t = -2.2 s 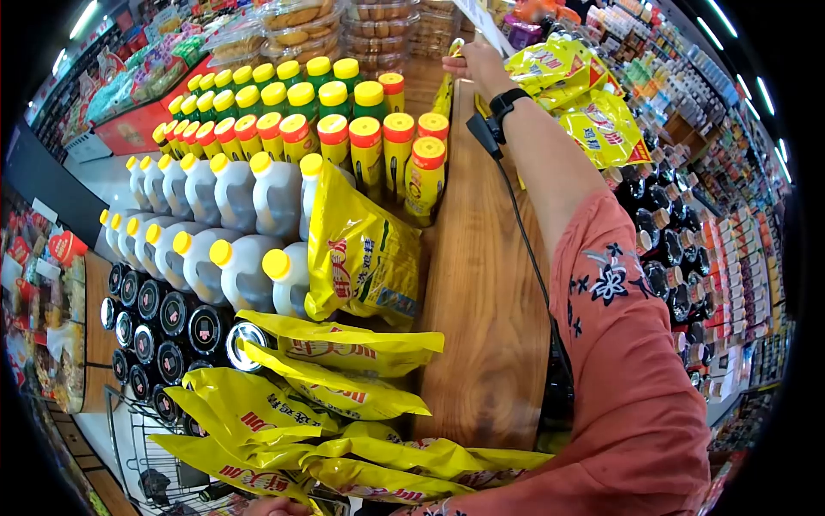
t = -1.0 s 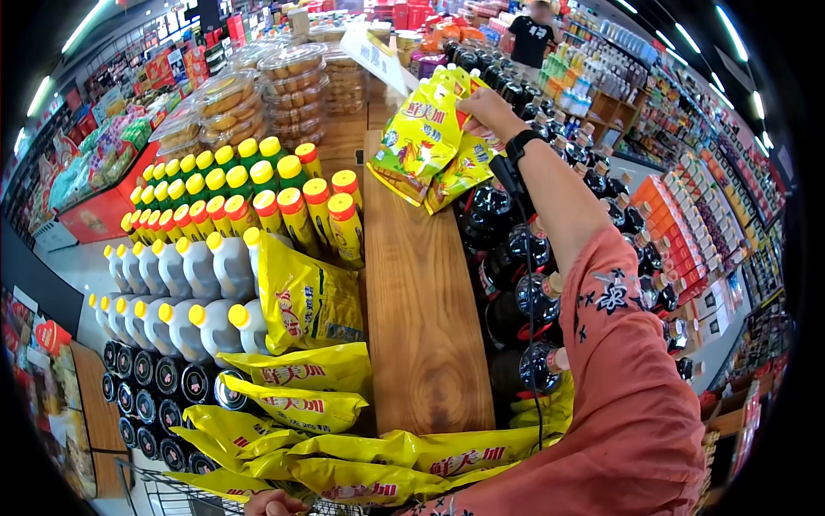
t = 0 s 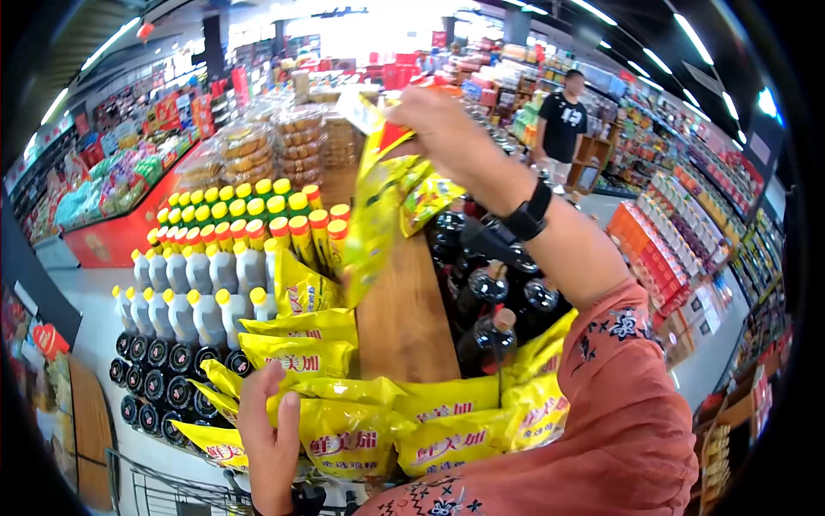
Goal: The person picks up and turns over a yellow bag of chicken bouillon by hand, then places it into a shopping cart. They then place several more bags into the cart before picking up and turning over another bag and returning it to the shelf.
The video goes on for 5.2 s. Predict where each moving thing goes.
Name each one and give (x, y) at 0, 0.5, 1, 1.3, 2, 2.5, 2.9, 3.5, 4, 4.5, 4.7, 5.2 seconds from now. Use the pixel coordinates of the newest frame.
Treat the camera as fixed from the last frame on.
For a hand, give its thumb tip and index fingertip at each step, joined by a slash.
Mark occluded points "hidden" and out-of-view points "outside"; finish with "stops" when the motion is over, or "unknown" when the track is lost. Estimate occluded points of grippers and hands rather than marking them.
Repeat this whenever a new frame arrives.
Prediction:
yellow spouted chicken bouillon pouch: (371, 213) (305, 420) (268, 441) (270, 462) (272, 469) (269, 469) (264, 470) (259, 472) (241, 489) outside outside outside
left hand: (291, 399)/(275, 373) (289, 433)/(286, 413) (246, 472)/(259, 448) (250, 488)/(263, 463) (241, 495)/(263, 469) (228, 504)/(254, 468) (229, 510)/(250, 472) outside/(246, 478) outside/(231, 493) outside outside outside
right hand: (386, 111)/(391, 120) (259, 380)/(276, 370) (322, 359)/(315, 347) (305, 405)/(304, 395) (294, 395)/(289, 393) (292, 400)/(285, 399) (285, 403)/(278, 403) (272, 402)/(269, 402) (252, 442)/(258, 446) (215, 496)/(217, 491) (212, 488)/(210, 482) (246, 451)/(245, 446)

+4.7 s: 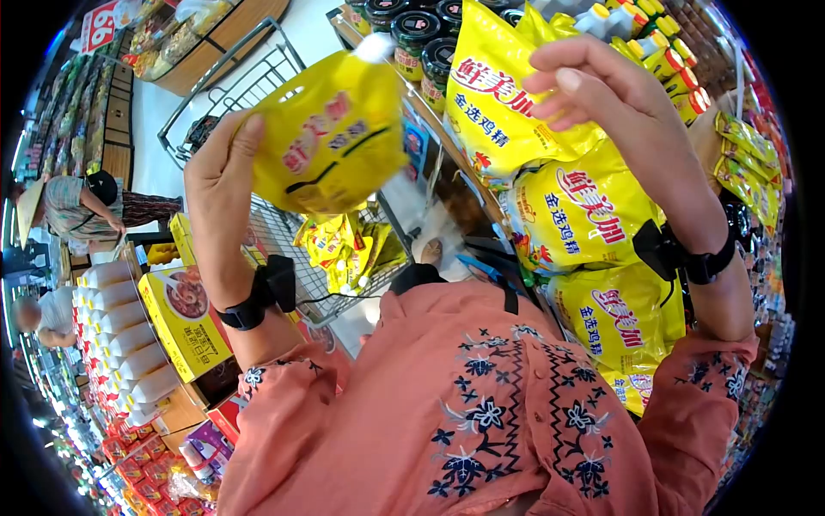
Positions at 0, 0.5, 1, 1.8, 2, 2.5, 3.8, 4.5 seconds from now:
yellow spouted chicken bouillon pouch: (325, 135) (316, 183) hidden hidden hidden hidden hidden hidden
left hand: (257, 120)/(264, 119) (295, 193)/(292, 194) (353, 145)/(351, 153) unknown
right hand: (567, 76)/(540, 70) (662, 115)/(636, 107) (769, 197)/(747, 176) unknown

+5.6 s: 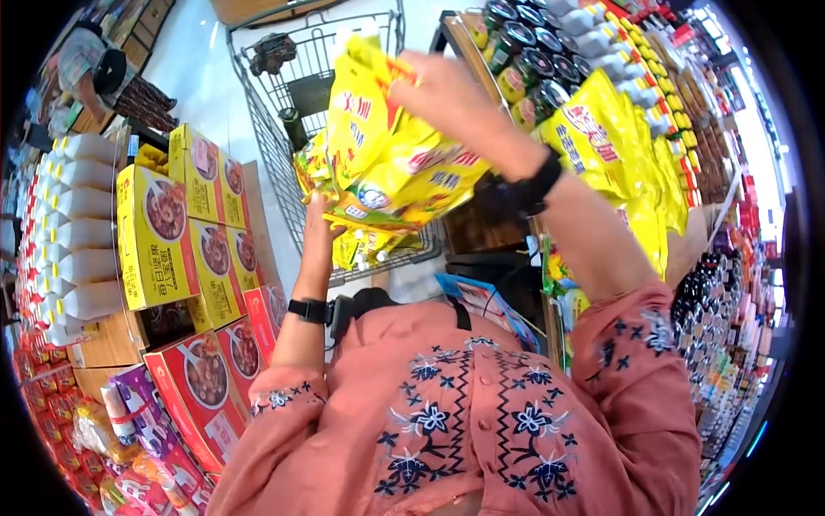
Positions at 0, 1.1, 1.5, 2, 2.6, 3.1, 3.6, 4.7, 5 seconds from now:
bunch of yellow bouillon pouches: (393, 148) (367, 164) (378, 164) (371, 148) stops
yellow spouted chicken bouillon pouch: hidden (379, 192) (393, 189) (372, 186) (382, 156) (512, 166) (554, 181) (549, 177) (544, 176)
left hand: (314, 198)/(331, 197) (311, 210)/(318, 221) (324, 204)/(330, 215) (377, 224)/(359, 184) (335, 160)/(353, 159) (457, 132)/(472, 141) (508, 141)/(518, 140) (519, 181)/(516, 153) (516, 180)/(509, 154)
right hand: (394, 88)/(402, 81) (402, 148)/(407, 148) (403, 157)/(411, 163) (377, 178)/(379, 182) (486, 108)/(471, 113) (551, 201)/(529, 177) (582, 217)/(564, 190) (577, 218)/(559, 196) (575, 217)/(556, 195)

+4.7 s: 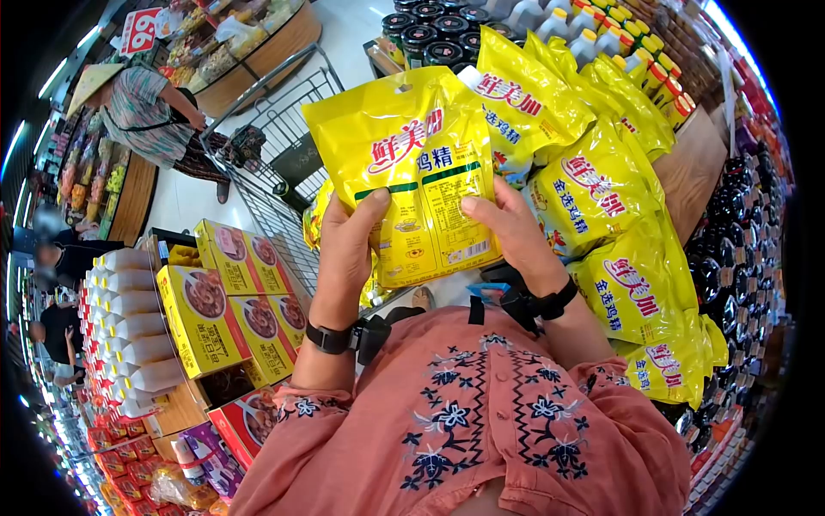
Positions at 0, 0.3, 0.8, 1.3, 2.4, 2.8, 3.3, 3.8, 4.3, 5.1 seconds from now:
yellow spouted chicken bouillon pouch: (410, 177) (407, 178) (402, 179) (400, 187) (318, 232) (367, 252) (363, 253) stops
left hand: (381, 195)/(379, 170) (379, 195)/(376, 173) (373, 197)/(368, 174) (358, 192)/(360, 176) (305, 232)/(312, 235) (377, 262)/(375, 254) (376, 265)/(367, 261) (375, 250)/(373, 253) (430, 231)/(429, 225) (521, 214)/(515, 202)
right hand: (468, 199)/(453, 184) (465, 200)/(451, 185) (458, 199)/(444, 184) (449, 204)/(437, 188) (453, 236)/(448, 233) (461, 247)/(455, 246) (465, 244)/(457, 244) (476, 248)/(467, 246) (510, 248)/(499, 246) (583, 266)/(567, 258)

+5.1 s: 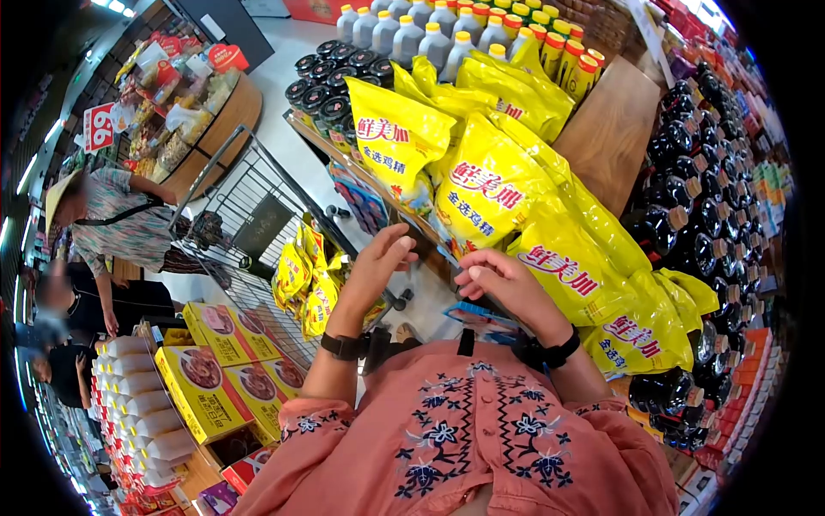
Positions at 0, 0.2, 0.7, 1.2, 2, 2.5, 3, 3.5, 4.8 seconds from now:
left hand: (405, 240)/(407, 229) (407, 241)/(410, 233) (417, 245)/(421, 248) (448, 236)/(454, 230) (424, 264)/(432, 254) (477, 320)/(480, 307) (545, 342)/(547, 333) (549, 349)/(550, 339) (603, 364)/(602, 329)
right hand: (475, 270)/(463, 266) (478, 277)/(465, 272) (494, 299)/(481, 291) (509, 297)/(499, 289) (478, 310)/(472, 302) (531, 359)/(522, 350) (586, 398)/(579, 386) (605, 404)/(598, 394) (609, 414)/(602, 404)

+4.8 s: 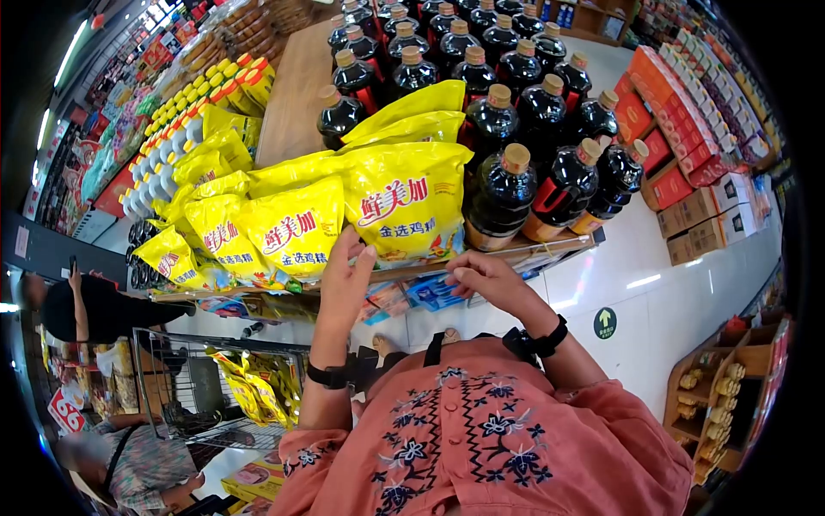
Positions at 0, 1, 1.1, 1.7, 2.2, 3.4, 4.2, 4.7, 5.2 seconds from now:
left hand: (372, 250)/(355, 229) (349, 229)/(324, 198) (346, 229)/(321, 198) (322, 297)/(298, 281) (261, 264)/(257, 255) (299, 303)/(299, 295) (287, 303)/(288, 295) (255, 268)/(265, 269) (244, 285)/(254, 282)
right hand: (458, 271)/(449, 270) (462, 247)/(451, 242) (456, 242)/(447, 233) (388, 154)/(394, 136) (344, 220)/(351, 212) (319, 233)/(326, 238) (338, 226)/(341, 228) (226, 141)/(233, 145) (158, 112)/(169, 112)

